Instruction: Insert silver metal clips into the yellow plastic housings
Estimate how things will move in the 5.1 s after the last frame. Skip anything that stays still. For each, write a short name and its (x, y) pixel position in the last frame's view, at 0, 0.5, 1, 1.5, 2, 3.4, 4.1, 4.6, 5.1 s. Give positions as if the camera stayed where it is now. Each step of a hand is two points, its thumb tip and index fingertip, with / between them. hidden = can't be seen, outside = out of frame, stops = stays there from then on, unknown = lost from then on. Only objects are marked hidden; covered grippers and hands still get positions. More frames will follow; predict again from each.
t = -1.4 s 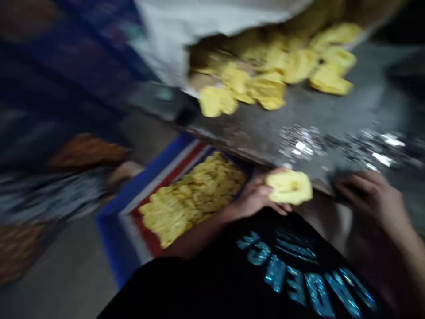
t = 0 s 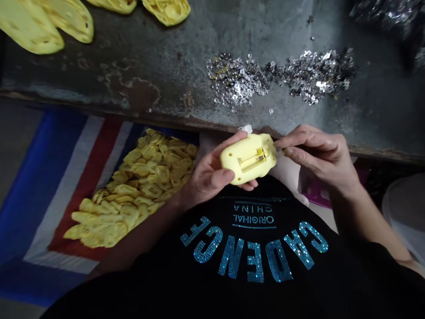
yellow plastic housing: (248, 158) (255, 169) (254, 170) (253, 165) (278, 169) hidden hidden hidden hidden
yellow plastic housing: outside outside outside outside outside outside outside outside (242, 142)
small silver metal clip: (274, 146) (271, 161) (267, 162) (266, 156) hidden hidden hidden hidden hidden
left hand: (235, 178)/(247, 133) (250, 200)/(259, 143) (253, 205)/(260, 143) (250, 191)/(256, 134) (279, 212)/(287, 149) unknown
right hand: (282, 155)/(277, 148) (270, 174)/(276, 147) (262, 173)/(279, 151) (280, 162)/(264, 163) (275, 166)/(280, 137) (264, 12)/outside (233, 9)/outside outside (295, 146)/(293, 143)

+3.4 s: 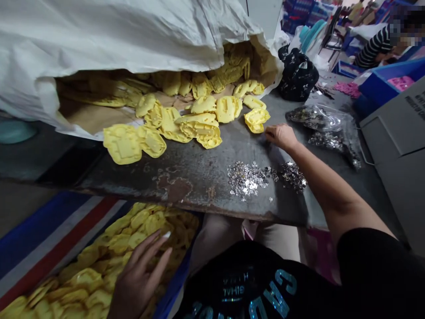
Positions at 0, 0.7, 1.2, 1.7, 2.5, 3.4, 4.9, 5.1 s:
yellow plastic housing: (258, 118) (247, 121) (260, 128) (245, 222) (252, 257) (252, 252) (269, 245) (269, 247)
small silver metal clip: hidden hidden hidden hidden (301, 200) (294, 202) (295, 238) (293, 237)
right hand: (261, 135)/(262, 129) (243, 136)/(245, 128) (261, 135)/(264, 136) (294, 231)/(293, 227) (308, 204)/(307, 205) (297, 205)/(296, 202) (298, 244)/(295, 244) (297, 244)/(292, 245)

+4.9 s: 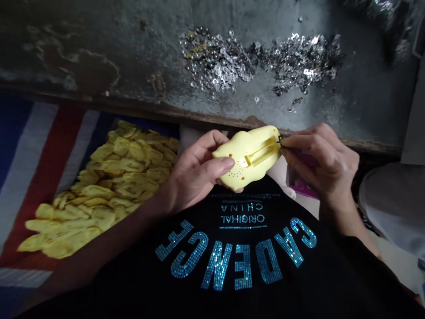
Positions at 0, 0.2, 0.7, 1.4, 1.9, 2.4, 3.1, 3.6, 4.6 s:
yellow plastic housing: (248, 157) (247, 160) (247, 160) (247, 162) (247, 160) (251, 161) (282, 181) (283, 184) (229, 148)
left hand: (244, 164)/(225, 151) (243, 163)/(226, 153) (241, 162)/(227, 153) (242, 165)/(228, 154) (244, 164)/(226, 152) (248, 170)/(234, 160) (266, 232)/(286, 151) (269, 234)/(294, 161) (216, 153)/(213, 131)
right hand: (283, 149)/(278, 147) (281, 150)/(274, 150) (283, 151)/(271, 149) (288, 150)/(269, 144) (289, 151)/(275, 145) (280, 150)/(278, 132) (287, 161)/(292, 143) (286, 165)/(298, 144) (229, 180)/(230, 162)

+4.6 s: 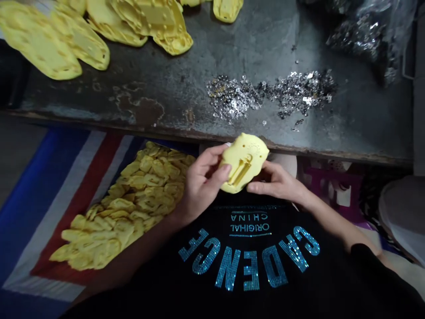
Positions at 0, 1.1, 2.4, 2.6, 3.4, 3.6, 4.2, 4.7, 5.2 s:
yellow plastic housing: (243, 163) (234, 166) (244, 178) (244, 177) (244, 179) (244, 179) (245, 183) (248, 183) (259, 175)
small silver metal clip: hidden (266, 149) (252, 167) (251, 167) (250, 166) (250, 165) (251, 169) (255, 172) hidden
left hand: (232, 167)/(229, 149) (231, 158)/(222, 154) (248, 172)/(235, 163) (247, 170)/(234, 163) (245, 166)/(234, 163) (245, 167)/(235, 163) (252, 173)/(238, 166) (254, 174)/(239, 167) (270, 186)/(255, 169)
right hand: (244, 190)/(243, 174) (269, 146)/(270, 146) (251, 167)/(259, 170) (247, 168)/(258, 170) (264, 169)/(246, 167) (265, 169)/(246, 166) (264, 172)/(248, 171) (267, 173)/(255, 173) (256, 175)/(256, 147)

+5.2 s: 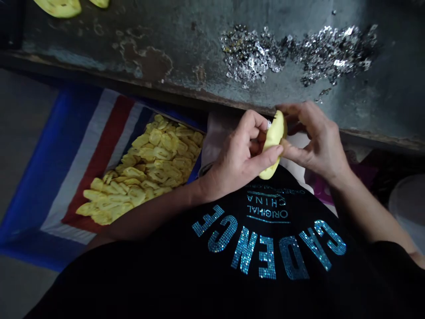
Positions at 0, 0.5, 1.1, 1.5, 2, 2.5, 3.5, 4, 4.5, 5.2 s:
yellow plastic housing: (273, 144) (305, 152) (270, 131) (249, 121) (247, 116) (243, 114) (242, 129) (247, 126) (251, 123) (269, 112)
small silver metal clip: hidden hidden hidden hidden hidden (301, 97) (289, 109) (282, 117) (287, 107) (296, 116)
left hand: (285, 155)/(269, 137) (295, 204)/(311, 139) (260, 177)/(265, 108) (233, 141)/(241, 100) (227, 130)/(237, 95) (217, 120)/(235, 96) (231, 127)/(236, 103) unknown
right hand: (269, 146)/(272, 114) (309, 149)/(321, 108) (275, 132)/(282, 93) (306, 89)/(306, 88) (301, 71)/(297, 67) (302, 96)/(301, 97) (285, 110)/(287, 111) (278, 129)/(284, 120) (288, 111)/(290, 112) (297, 121)/(299, 121)

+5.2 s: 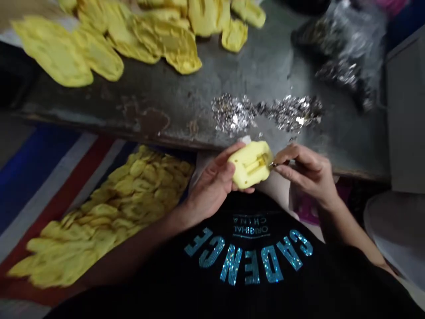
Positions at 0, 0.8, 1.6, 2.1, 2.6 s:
yellow plastic housing: (250, 164) (254, 172) (254, 172) (257, 174) (268, 175)
left hand: (229, 162)/(243, 146) (250, 176)/(255, 154) (245, 177)/(252, 152) (247, 187)/(253, 156) (269, 214)/(269, 166)
right hand: (272, 169)/(274, 168) (272, 170)/(269, 175) (276, 175)/(261, 170) (277, 178)/(266, 170) (271, 180)/(268, 149)

